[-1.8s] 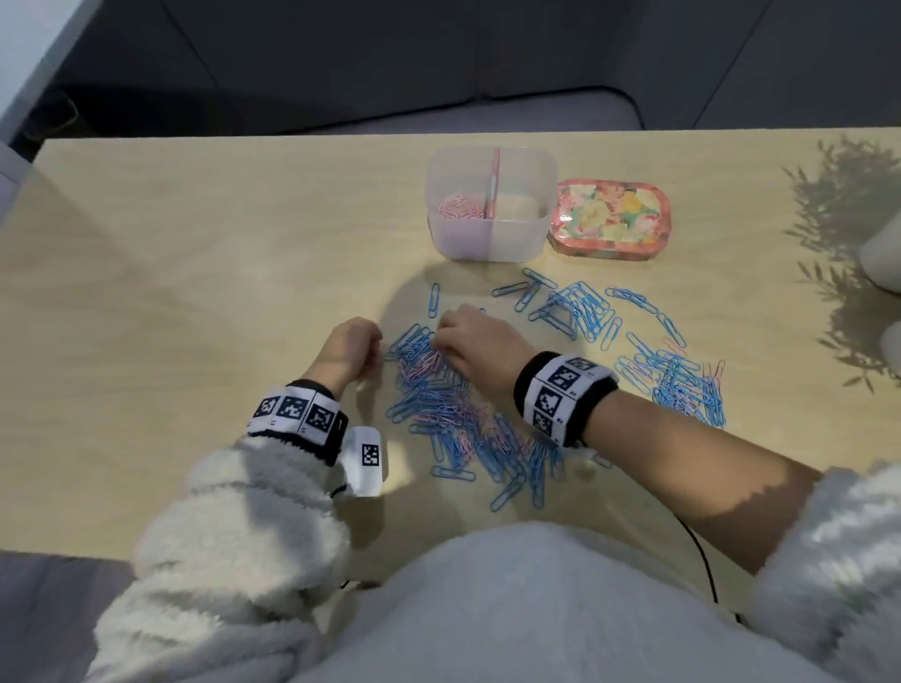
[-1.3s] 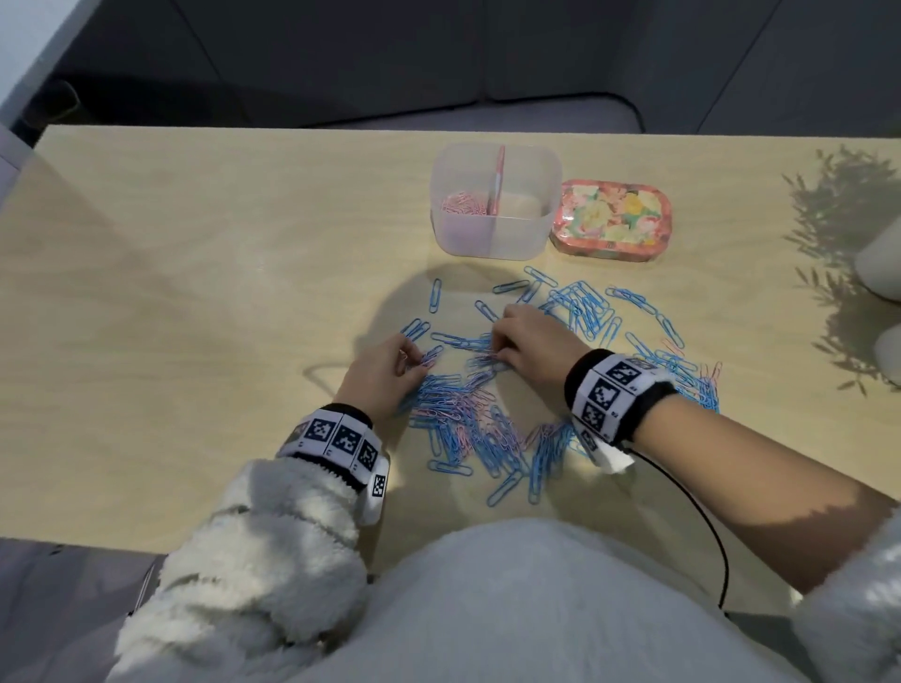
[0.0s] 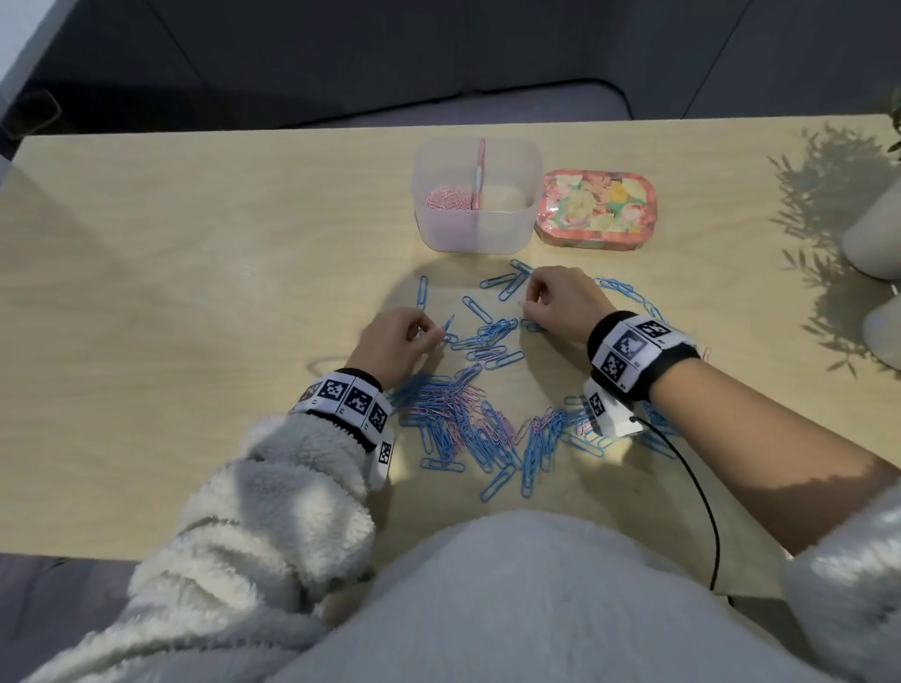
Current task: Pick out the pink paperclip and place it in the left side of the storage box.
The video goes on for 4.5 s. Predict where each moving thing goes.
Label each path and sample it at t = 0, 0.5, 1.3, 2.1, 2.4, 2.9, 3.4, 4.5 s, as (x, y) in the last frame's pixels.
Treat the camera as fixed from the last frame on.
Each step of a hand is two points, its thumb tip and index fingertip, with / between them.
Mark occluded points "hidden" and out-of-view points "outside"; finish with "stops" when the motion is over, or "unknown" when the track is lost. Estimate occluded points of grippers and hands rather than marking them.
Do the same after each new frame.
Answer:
blue paperclip: (448, 324) (455, 321) (499, 333) (517, 317) (522, 319) (529, 323) (519, 326) (534, 317)
pink paperclip: hidden (447, 317) (462, 328) (498, 320) (501, 323) (505, 329) (515, 321) (515, 316)
left hand: (441, 326)/(432, 339) (437, 302)/(441, 314) (459, 298)/(466, 308) (494, 316)/(500, 328) (501, 321)/(504, 320) (502, 326)/(506, 339) (508, 308)/(516, 316) (513, 307)/(517, 319)
right hand: (528, 306)/(534, 308) (455, 326)/(459, 325) (510, 326)/(506, 323) (532, 315)/(528, 325) (539, 317)/(535, 324) (548, 316)/(546, 321) (526, 330)/(522, 333) (556, 311)/(553, 324)

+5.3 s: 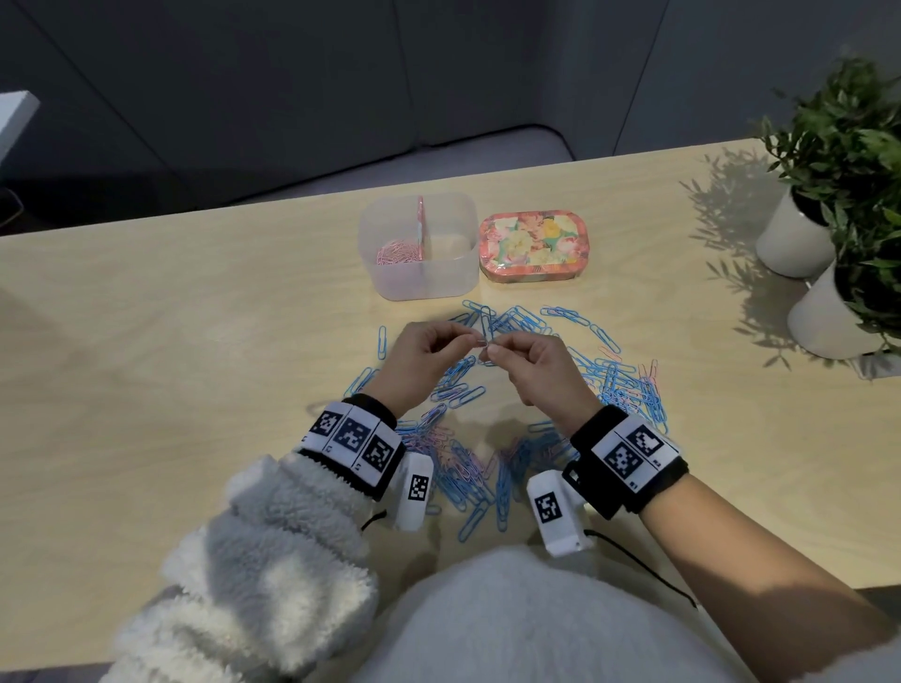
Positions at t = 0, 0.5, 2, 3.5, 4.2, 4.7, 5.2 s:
blue paperclip: (487, 328) (483, 344) (456, 359) hidden hidden hidden hidden
pink paperclip: (480, 341) (461, 336) hidden hidden hidden hidden hidden
left hand: (471, 333)/(484, 342) (456, 321)/(467, 337) (384, 406)/(376, 405) (348, 406)/(342, 415) (366, 236)/(366, 243) (375, 248)/(390, 235) (367, 432)/(363, 430)
right hand: (496, 347)/(484, 355) (503, 349)/(505, 368) (460, 368)/(467, 357) (479, 374)/(488, 384) (398, 211)/(397, 208) (444, 359)/(424, 363) (479, 384)/(474, 382)

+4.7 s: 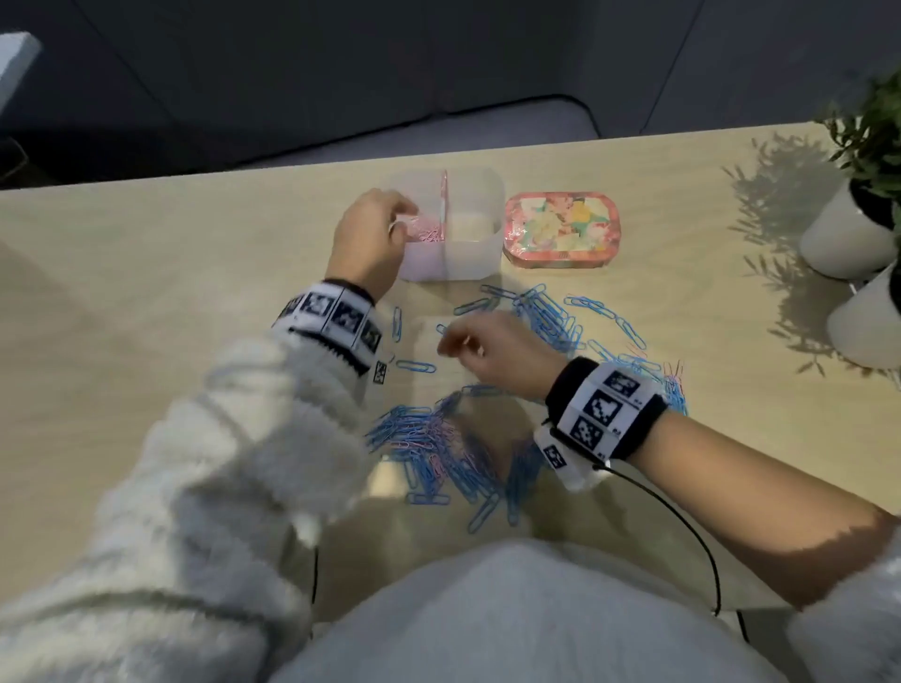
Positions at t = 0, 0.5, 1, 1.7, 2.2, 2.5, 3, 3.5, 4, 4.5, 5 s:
bunch of pink paperclips: hidden hidden hidden hidden (446, 421) (446, 421) (444, 414) (437, 406) (447, 408) (450, 392) (414, 218)
small bunch of pink paperclips: hidden hidden hidden hidden (419, 430) (419, 430) (419, 430) (425, 428) (435, 413) stops
left hand: (395, 225)/(411, 211) (378, 416)/(374, 413) (366, 409)/(364, 400) (393, 428)/(388, 428) (325, 427)/(339, 431) (361, 413)/(354, 410) (382, 424)/(394, 418) (429, 454)/(420, 418) (431, 430)/(433, 400) (426, 410)/(434, 404) (428, 410)/(432, 404)
right hand: (463, 347)/(441, 350) (497, 374)/(491, 372) (448, 377)/(465, 368) (436, 435)/(443, 428) (528, 363)/(519, 367) (465, 384)/(458, 376) (448, 424)/(440, 395) (438, 420)/(442, 394) (446, 417)/(450, 394) (453, 383)/(452, 386) (417, 202)/(416, 215)

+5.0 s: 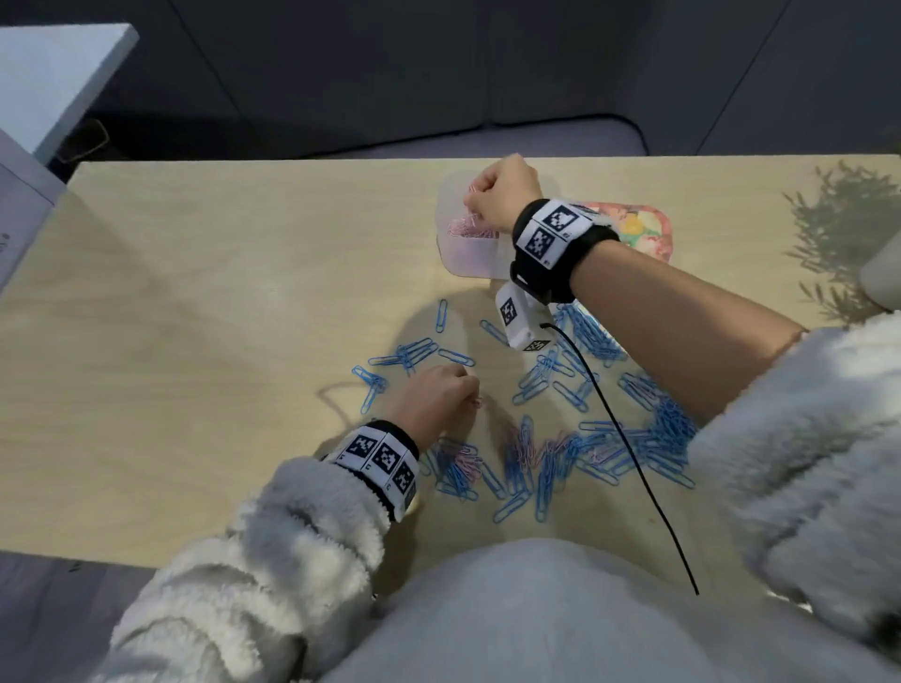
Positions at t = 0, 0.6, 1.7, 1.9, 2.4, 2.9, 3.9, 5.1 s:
small bunch of pink paperclips: (476, 400) (475, 220) hidden hidden hidden hidden hidden hidden
few pink paperclips: hidden (465, 403) (468, 405) (469, 400) (485, 228) (468, 227) hidden hidden
left hand: (466, 400)/(469, 395) (478, 216)/(475, 216) (465, 422)/(461, 406) (456, 400)/(467, 396) (475, 225)/(484, 229) (437, 211)/(452, 211) (394, 471)/(405, 471) (458, 403)/(457, 418)
right hand: (476, 199)/(475, 211) (576, 335)/(556, 340) (478, 395)/(470, 397) (498, 396)/(492, 399) (510, 413)/(517, 412) (494, 224)/(500, 219) (459, 449)/(455, 440) (543, 333)/(518, 336)

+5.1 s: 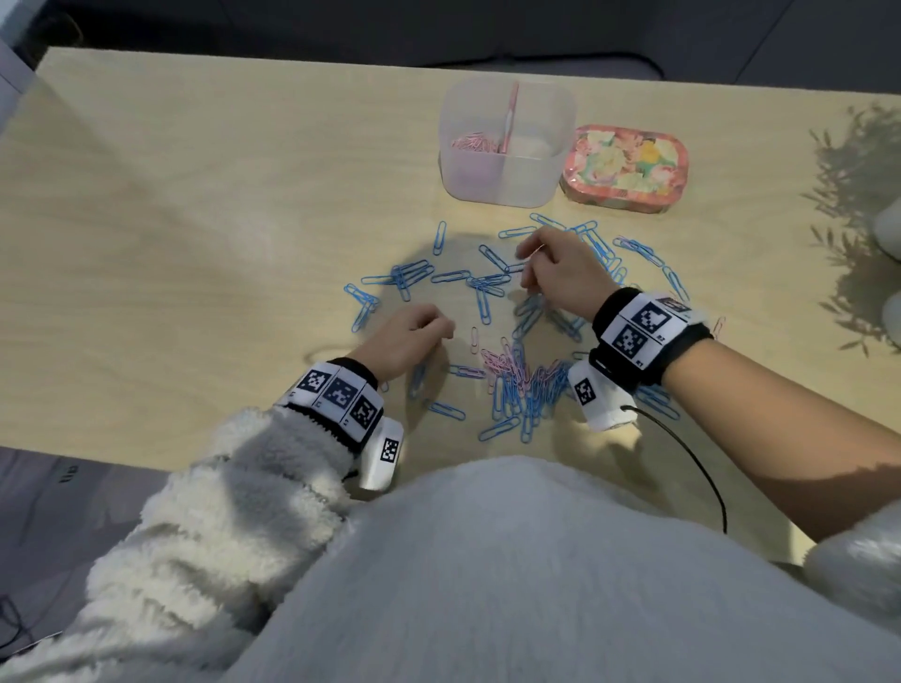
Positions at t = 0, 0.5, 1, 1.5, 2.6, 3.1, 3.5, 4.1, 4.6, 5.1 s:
bunch of pink paperclips: (498, 360) (491, 355) (548, 304) (556, 320) (520, 343) (530, 247) (480, 124) hidden hidden hidden
left hand: (452, 324)/(449, 337) (467, 371)/(463, 362) (429, 330)/(433, 331) (440, 344)/(430, 338) (494, 341)/(474, 335) (478, 332)/(468, 332) (450, 288)/(443, 292) (474, 131)/(465, 132) (511, 260)/(508, 269) (470, 407)/(468, 409)
right hand: (544, 258)/(518, 260) (488, 339)/(500, 334) (544, 308)/(535, 305) (548, 303)/(538, 317) (522, 346)/(539, 356) (521, 243)/(526, 256) (484, 84)/(483, 94) (599, 128)/(586, 112) (569, 373)/(560, 368) (591, 386)/(578, 388)

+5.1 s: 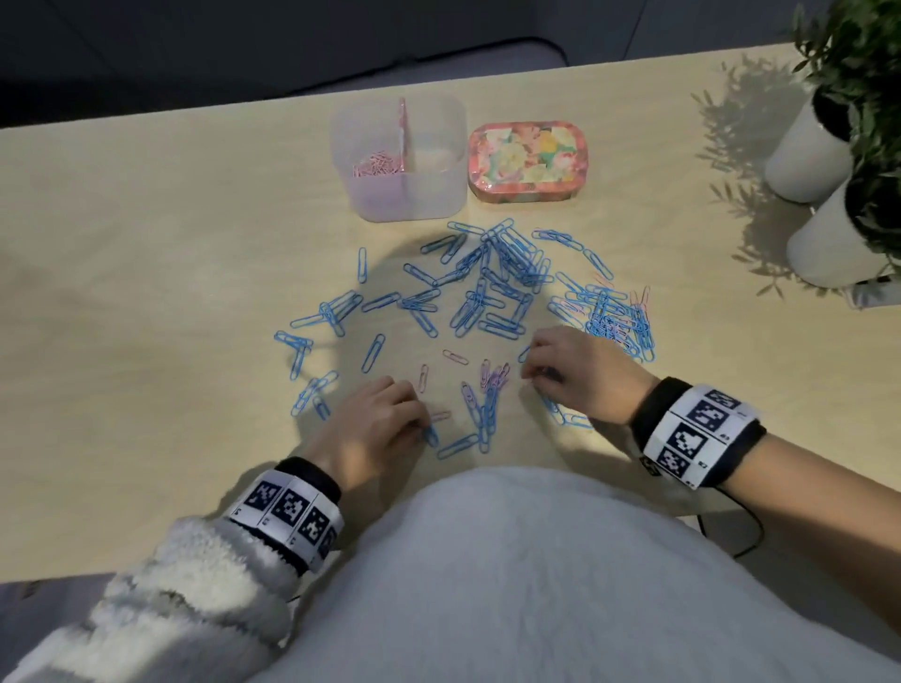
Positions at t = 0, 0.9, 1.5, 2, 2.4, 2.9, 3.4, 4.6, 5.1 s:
tangle of pink paperclips: (494, 376) (502, 375) (540, 340) (538, 338) (583, 324) (528, 318) (534, 336) (449, 273) (462, 289)
left hand: (423, 431)/(423, 432) (415, 346)/(420, 346) (399, 416)/(395, 410) (434, 428)/(429, 428) (424, 365)/(438, 363) (502, 330)/(505, 335) (487, 343)/(487, 336) (438, 255)/(444, 265) (455, 289)/(467, 279)
right hand: (536, 383)/(525, 387) (508, 374)/(510, 370) (528, 345)/(514, 314) (542, 329)/(531, 291) (581, 317)/(572, 313) (524, 310)/(514, 310) (522, 323)/(539, 347) (445, 287)/(439, 302) (473, 289)/(472, 304)

